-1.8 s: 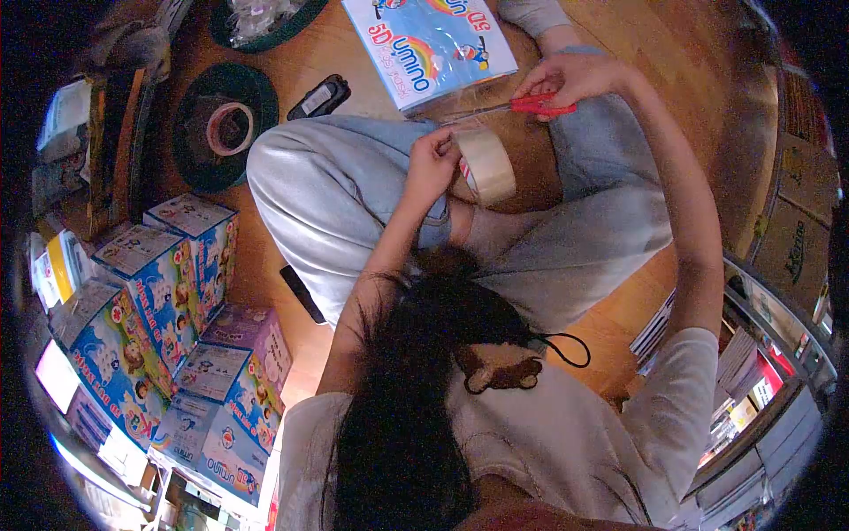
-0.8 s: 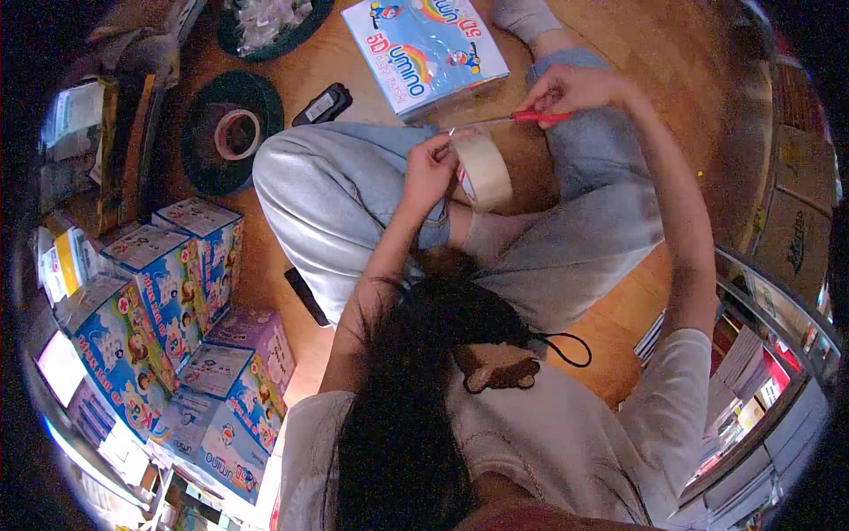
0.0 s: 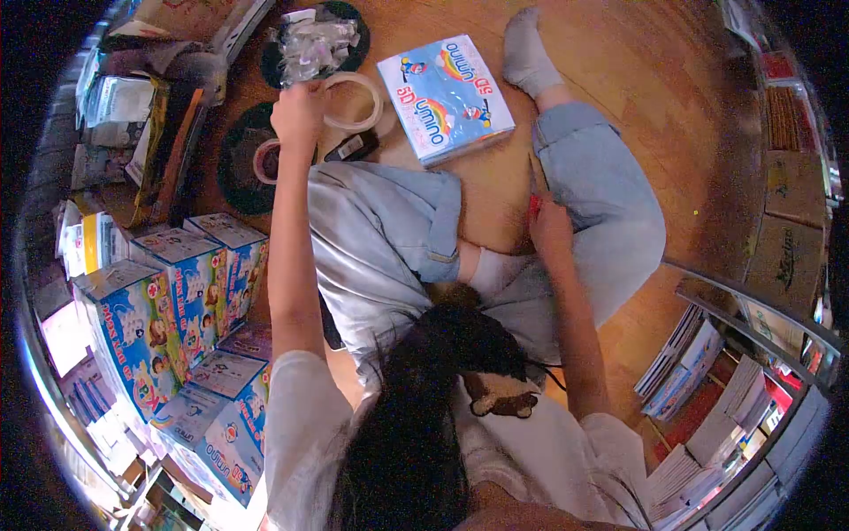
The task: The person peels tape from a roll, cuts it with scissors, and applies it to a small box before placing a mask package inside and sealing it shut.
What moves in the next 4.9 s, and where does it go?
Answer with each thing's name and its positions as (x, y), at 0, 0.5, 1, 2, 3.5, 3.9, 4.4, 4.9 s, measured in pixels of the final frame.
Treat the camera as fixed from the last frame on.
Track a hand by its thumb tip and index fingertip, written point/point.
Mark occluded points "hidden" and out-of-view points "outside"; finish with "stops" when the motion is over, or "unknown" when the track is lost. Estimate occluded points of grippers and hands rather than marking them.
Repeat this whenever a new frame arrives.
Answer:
red-handled scissors: (536, 196) (527, 194) (506, 199) stops
blue 5D Umino mask box: (446, 100) (446, 100) (450, 102) (430, 108) (441, 91) (267, 317) outside (255, 472)
left hand: (328, 92)/(316, 87) (338, 98)/(325, 106) (454, 78)/(459, 55) (424, 87)/(414, 64) (353, 141)/(347, 91) (294, 415)/(203, 377) outside (276, 476)/(282, 486)
right hand: (537, 211)/(544, 205) (521, 201)/(531, 190) (472, 154)/(464, 163) (484, 128)/(496, 123) (502, 84)/(505, 68) (552, 385)/(427, 219) (426, 365)/(378, 290) (430, 317)/(399, 272)

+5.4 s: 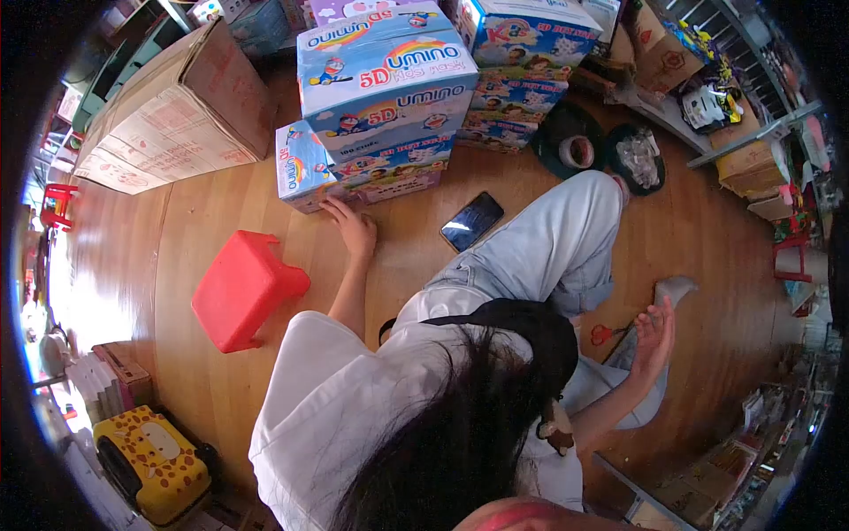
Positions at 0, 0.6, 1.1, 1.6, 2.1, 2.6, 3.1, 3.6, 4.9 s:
blue 5D Umino mask box: (570, 528) (570, 528) (570, 528) (577, 526) outside outside outside (617, 499) (742, 301)
left hand: (361, 216)/(326, 200) (516, 174)/(521, 160) (650, 274)/(650, 273) (651, 283)/(649, 280) (624, 402)/(622, 408) (614, 396)/(610, 400) (630, 384)/(623, 388) (651, 366)/(646, 373) (689, 311)/(693, 293)
right hand: (673, 315)/(665, 297) (643, 416)/(644, 407) (564, 496)/(564, 502) (564, 507)/(566, 513) outside outside outside outside (692, 322)/(693, 317)

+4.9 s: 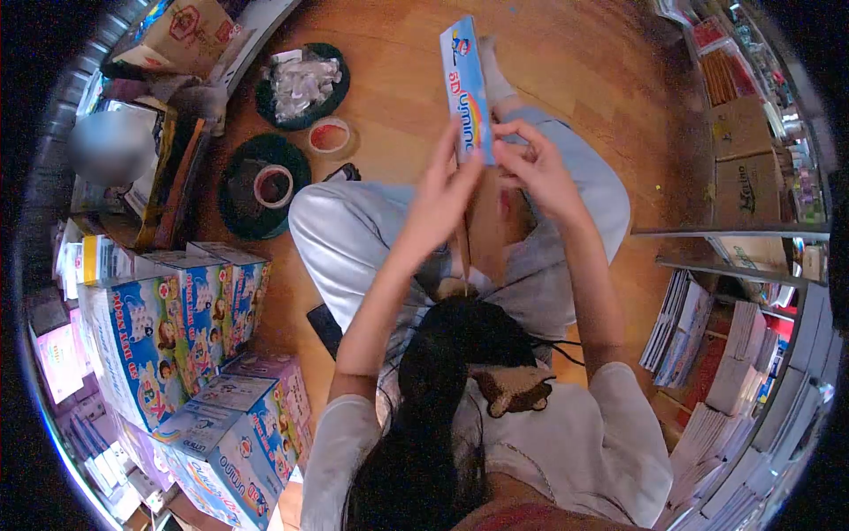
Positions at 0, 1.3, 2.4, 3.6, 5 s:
blue 5D Umino mask box: (472, 139) (481, 113) (485, 157) (469, 163) (459, 158)
left hand: (476, 156)/(453, 121) (482, 161)/(464, 135) (460, 120)/(472, 108) (466, 188)/(473, 178) (445, 175)/(445, 161)
right hand: (496, 148)/(492, 132) (492, 143)/(496, 145) (542, 146)/(542, 143) (551, 151)/(549, 146) (545, 159)/(547, 155)

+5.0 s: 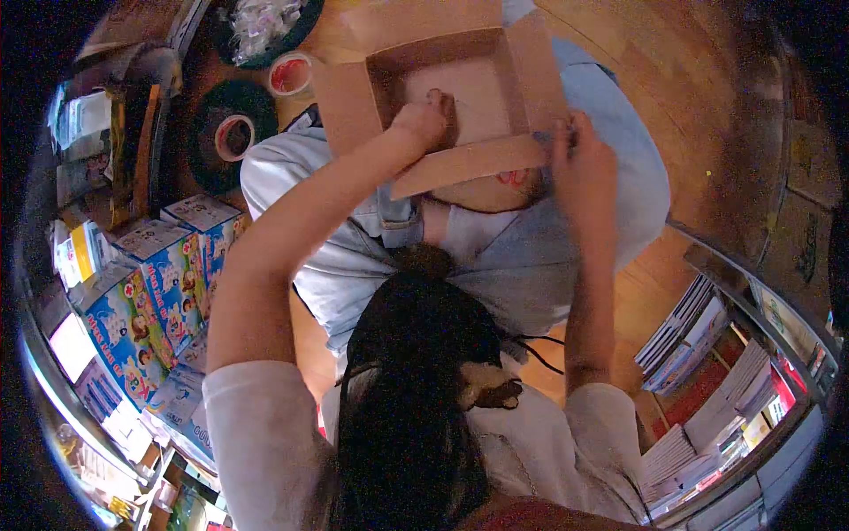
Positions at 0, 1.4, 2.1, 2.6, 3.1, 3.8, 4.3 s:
roll of clear packing tape: (292, 74) (292, 74) (289, 74) (208, 214) (321, 330) (347, 365) (358, 381)
blue 5D Umino mask box: (448, 101) (469, 88) (447, 84) stops
left hand: (436, 116)/(438, 98) (312, 213)/(334, 193) (292, 79)/(291, 67) (165, 252)/(186, 205) (271, 286)/(231, 236) (307, 332)/(282, 301) (353, 414)/(331, 400)
right hand: (560, 126)/(566, 119) (455, 104)/(452, 95) (420, 86)/(419, 74) (374, 242)/(361, 205) (342, 416)/(346, 327) (368, 420)/(348, 353) (372, 402)/(380, 332)

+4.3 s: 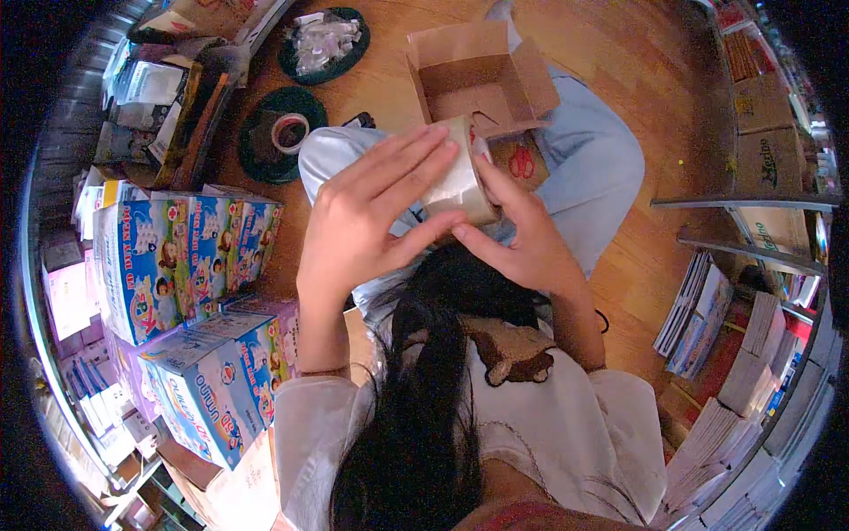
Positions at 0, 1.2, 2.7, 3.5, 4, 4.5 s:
roll of clear packing tape: (460, 174) (440, 188) (421, 177) (317, 134) (259, 161) (250, 194)
red-handled scissors: (521, 157) (521, 157) (521, 157) (525, 155) (532, 220) (313, 125)
left hand: (450, 213)/(455, 145) (389, 156)/(384, 151) (346, 140)/(349, 126) (259, 103)/(260, 95) (207, 123)/(204, 122) (201, 170)/(200, 168)
right hand: (457, 231)/(472, 154) (444, 236)/(452, 193) (459, 237)/(459, 204) (516, 158)/(526, 157) (546, 230)/(538, 206) (352, 121)/(308, 99)

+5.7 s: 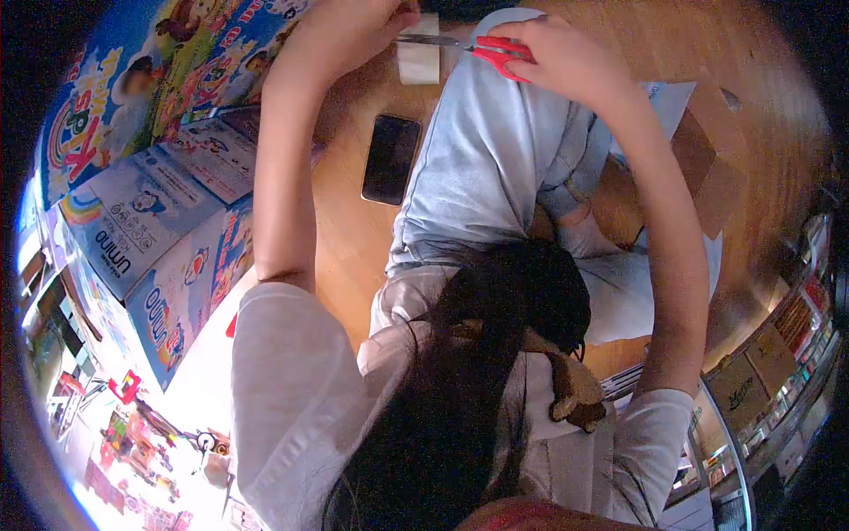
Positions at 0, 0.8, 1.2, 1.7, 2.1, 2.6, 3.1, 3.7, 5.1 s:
red-handled scissors: (480, 49) (517, 83) (607, 222) (619, 223) (624, 206) hidden hidden (660, 222) hidden
cut strip of clear tape: hidden (429, 10) (589, 4) (706, 115) (736, 224) (706, 268) (688, 254) (700, 175) (635, 133)
left hand: (412, 11)/(403, 9) (408, 5)/outside outside (711, 103)/(710, 82) (729, 222)/(756, 199) (696, 247)/(720, 245) (687, 235)/(711, 244) (702, 155)/(706, 160) (628, 119)/(627, 114)
right hand: (509, 64)/(494, 37) (541, 112)/(529, 82) (609, 253)/(616, 214) (624, 237)/(632, 231) (626, 224)/(627, 220) (710, 254)/(681, 258) (685, 247)/(673, 248) (699, 173)/(694, 176) (635, 140)/(636, 138)

